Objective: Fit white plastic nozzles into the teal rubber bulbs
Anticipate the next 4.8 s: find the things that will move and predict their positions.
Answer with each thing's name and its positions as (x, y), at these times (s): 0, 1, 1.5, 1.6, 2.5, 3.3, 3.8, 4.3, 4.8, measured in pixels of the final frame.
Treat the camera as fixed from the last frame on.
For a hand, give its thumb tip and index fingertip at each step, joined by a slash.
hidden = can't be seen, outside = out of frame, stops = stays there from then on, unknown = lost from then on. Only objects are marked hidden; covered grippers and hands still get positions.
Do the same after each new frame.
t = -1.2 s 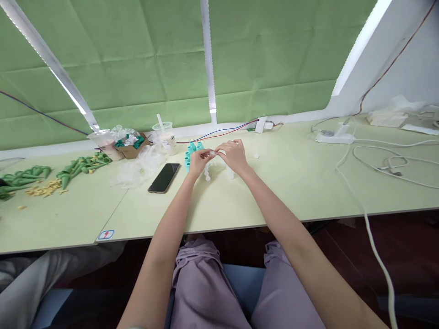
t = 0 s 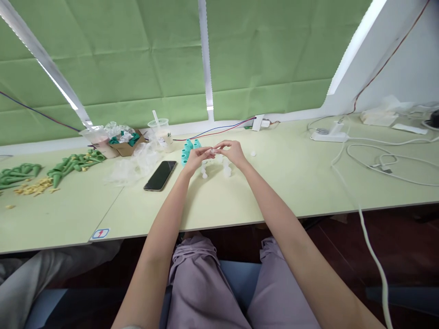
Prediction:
white plastic nozzle base: (213, 151) (214, 150) (213, 150) (213, 151) (206, 145) (216, 148) (215, 150) (219, 151) (217, 144)
translucent white nozzle tip: (253, 153) (253, 153) (253, 153) (253, 153) hidden (222, 147) (220, 149) (223, 151) (221, 145)
left hand: (213, 151)/(214, 149) (214, 151)/(215, 150) (213, 152)/(216, 149) (214, 152)/(217, 149) (205, 144)/(207, 143) (216, 149)/(217, 147) (216, 149)/(216, 148) (219, 153)/(221, 150) (217, 147)/(213, 135)

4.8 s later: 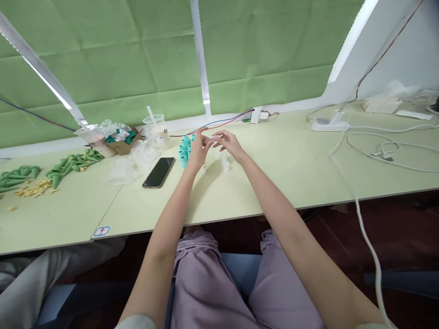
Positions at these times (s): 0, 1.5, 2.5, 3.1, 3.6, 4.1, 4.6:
white plastic nozzle base: (213, 139) (219, 143) (220, 139) (218, 143) (217, 145) (216, 147) (218, 151)
translucent white nozzle tip: (217, 139) (222, 143) (224, 138) (221, 142) (221, 144) (220, 146) (222, 150)
teal rubber bulb: hidden (190, 143) (207, 151) (205, 149) (205, 148) (208, 149) (211, 153)
left hand: (213, 142)/(209, 129) (186, 136)/(191, 133) (211, 147)/(208, 144) (211, 144)/(210, 146) (214, 149)/(207, 144) (217, 151)/(210, 146) (218, 155)/(211, 150)
right hand: (213, 138)/(214, 137) (219, 139)/(219, 138) (220, 137)/(220, 134) (218, 138)/(217, 137) (214, 145)/(216, 141) (216, 148)/(218, 145) (217, 153)/(220, 149)

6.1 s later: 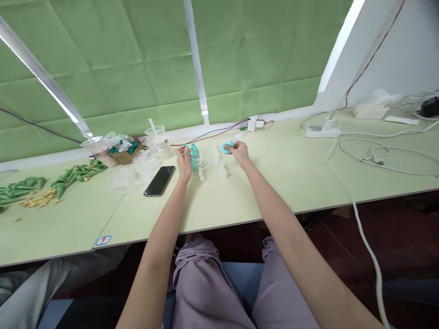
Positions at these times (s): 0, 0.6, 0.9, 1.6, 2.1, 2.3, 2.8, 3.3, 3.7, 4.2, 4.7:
white plastic nozzle base: (233, 143) (237, 144) (241, 144) (255, 143) stops
translucent white nozzle tip: (237, 138) (241, 142) (244, 143) (255, 139) stops
teal rubber bulb: (228, 148) (233, 149) (236, 147) (254, 149) stops
translucent white nozzle tip: hidden hidden hidden hidden (224, 174) (224, 174) (222, 171) (217, 163) (215, 157) (202, 156) (201, 153)
left hand: (186, 148)/(186, 148) (178, 152)/(183, 153) (180, 151)/(178, 150) (184, 153)/(183, 151) (187, 153)/(186, 152) (188, 154)/(187, 152) (189, 155)/(191, 154) (202, 157)/(202, 155) (218, 164)/(215, 156) (203, 157)/(204, 154) (200, 158)/(202, 152)
right hand: (222, 145)/(226, 145) (230, 148)/(232, 148) (234, 148)/(235, 147) (254, 151)/(258, 144) (228, 147)/(229, 136) (221, 172)/(214, 166) (222, 171)/(220, 168) (215, 162)/(215, 161) (215, 156)/(219, 156) (220, 178)/(212, 175) (209, 155)/(206, 150)

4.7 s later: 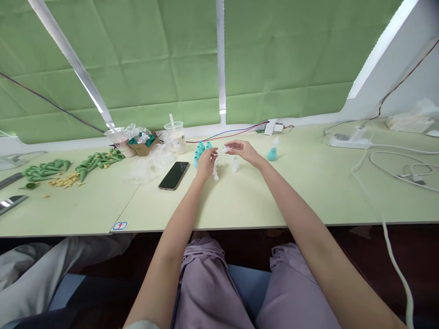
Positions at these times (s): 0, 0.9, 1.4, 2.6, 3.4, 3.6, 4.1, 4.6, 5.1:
left hand: (217, 156)/(219, 150) (215, 155)/(215, 153) (216, 156)/(216, 154) (221, 159)/(220, 157) (226, 160)/(223, 157) (226, 158)/(223, 156) (225, 152)/(226, 153) (222, 153)/(224, 153) (227, 154)/(227, 154)
right hand: (228, 153)/(225, 148) (226, 163)/(225, 164) (227, 163)/(225, 164) (225, 156)/(224, 158) (224, 154)/(223, 156) (225, 155)/(224, 155) (224, 154)/(223, 154) (224, 153)/(224, 148) (224, 153)/(225, 154)

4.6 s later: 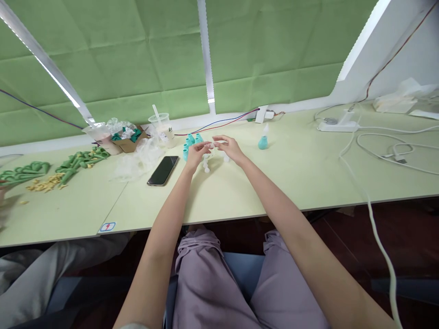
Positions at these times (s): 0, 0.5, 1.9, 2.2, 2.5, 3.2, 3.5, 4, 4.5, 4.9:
translucent white nozzle tip: (213, 145) (212, 148) (216, 146) (233, 133) (246, 144) (246, 148) stops
white plastic nozzle base: (206, 170) (206, 170) (206, 170) (206, 170) (206, 170) (207, 168) (204, 163) (208, 144) (202, 144) (201, 144)
left hand: (210, 144)/(212, 144) (215, 145)/(215, 145) (216, 147)/(213, 146) (210, 145)/(208, 140) (197, 142)/(199, 142) (192, 145)/(196, 143) (194, 146)/(198, 143) (214, 146)/(209, 144) (202, 141)/(199, 141) (203, 144)/(199, 144)
right hand: (212, 144)/(211, 139) (211, 145)/(213, 145) (214, 145)/(215, 144) (231, 135)/(228, 130) (249, 146)/(242, 141) (207, 166)/(205, 163) (207, 159)/(205, 159) (211, 145)/(211, 144) (213, 151)/(210, 150) (213, 151)/(211, 151)

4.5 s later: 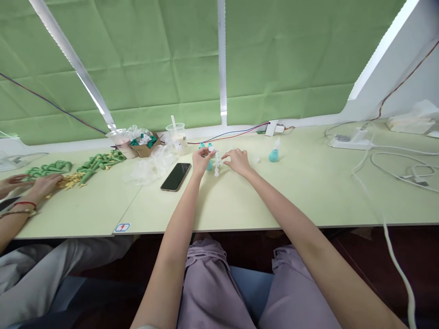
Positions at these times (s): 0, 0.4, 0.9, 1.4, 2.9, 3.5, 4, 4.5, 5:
white plastic nozzle base: (216, 153) (215, 153) (216, 154) (216, 154) (223, 159) (230, 162) (232, 161) stops
left hand: (217, 150)/(212, 150) (217, 153)/(213, 153) (217, 155)/(214, 153) (217, 156)/(214, 154) (224, 160)/(223, 158) (232, 164)/(229, 162) (234, 163)/(231, 162) (232, 164)/(232, 163) (231, 160)/(232, 160)
right hand: (225, 160)/(222, 159) (226, 161)/(223, 160) (223, 162)/(221, 164) (226, 154)/(225, 157) (227, 155)/(228, 154) (232, 159)/(229, 159) (233, 161)/(232, 160) stops

